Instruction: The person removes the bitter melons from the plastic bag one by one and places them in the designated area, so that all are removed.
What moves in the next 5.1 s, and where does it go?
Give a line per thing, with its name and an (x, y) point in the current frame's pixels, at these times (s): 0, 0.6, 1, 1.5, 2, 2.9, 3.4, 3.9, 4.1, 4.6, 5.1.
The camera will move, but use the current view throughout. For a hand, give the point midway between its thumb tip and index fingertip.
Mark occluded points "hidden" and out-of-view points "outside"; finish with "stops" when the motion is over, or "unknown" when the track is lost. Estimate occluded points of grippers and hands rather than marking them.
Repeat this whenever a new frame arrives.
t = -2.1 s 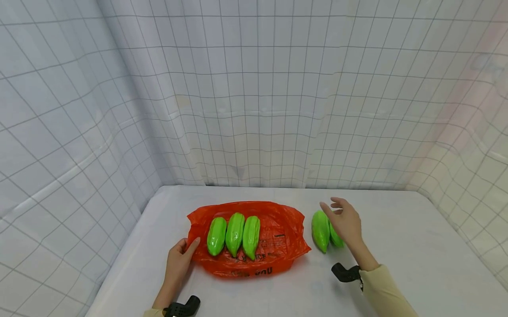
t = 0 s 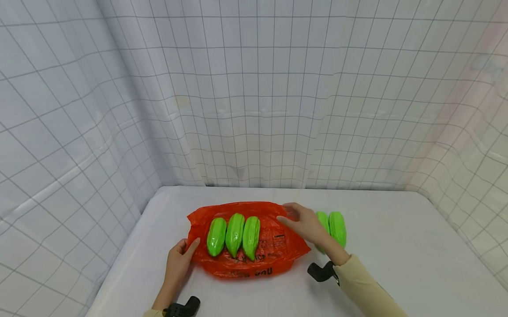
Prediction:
right hand: (272, 212) (262, 214) (258, 216) (252, 220) (248, 222) (246, 223) (244, 225) stops

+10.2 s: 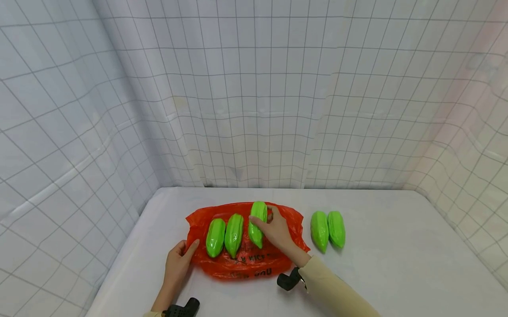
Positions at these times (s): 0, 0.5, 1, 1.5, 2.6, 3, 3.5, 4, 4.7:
green bitter melon: (257, 224) (260, 221) (265, 219) (269, 218) (288, 213) (295, 211) (306, 209) (319, 209) (336, 211)
right hand: (250, 212) (253, 208) (258, 207) (262, 205) (281, 201) (288, 200) (299, 199) (313, 198) (330, 200)

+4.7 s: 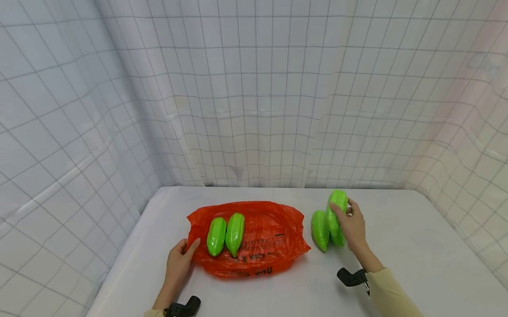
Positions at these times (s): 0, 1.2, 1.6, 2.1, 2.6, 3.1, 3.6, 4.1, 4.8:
green bitter melon: (337, 210) (351, 218) (356, 221) (359, 223) (357, 226) (355, 229) stops
right hand: (330, 200) (346, 208) (351, 211) (353, 212) (351, 216) (349, 218) stops

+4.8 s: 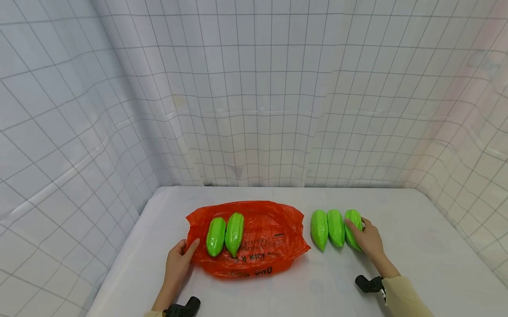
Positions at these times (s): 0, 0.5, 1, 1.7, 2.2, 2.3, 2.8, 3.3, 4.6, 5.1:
right hand: (347, 220) (346, 220) (346, 220) (346, 222) (347, 224) (347, 224) (348, 224) (347, 224) (332, 204) (316, 201)

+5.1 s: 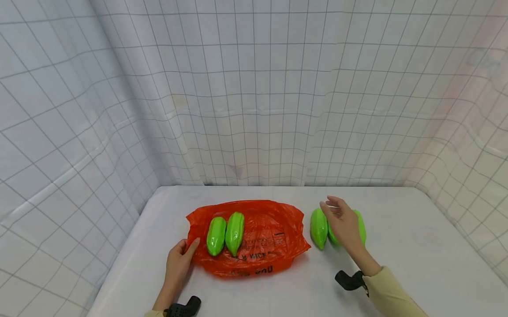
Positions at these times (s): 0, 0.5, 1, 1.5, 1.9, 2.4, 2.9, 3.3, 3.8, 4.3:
right hand: (316, 200) (300, 200) (283, 204) (268, 212) (256, 215) (243, 216) (235, 217) (231, 218) stops

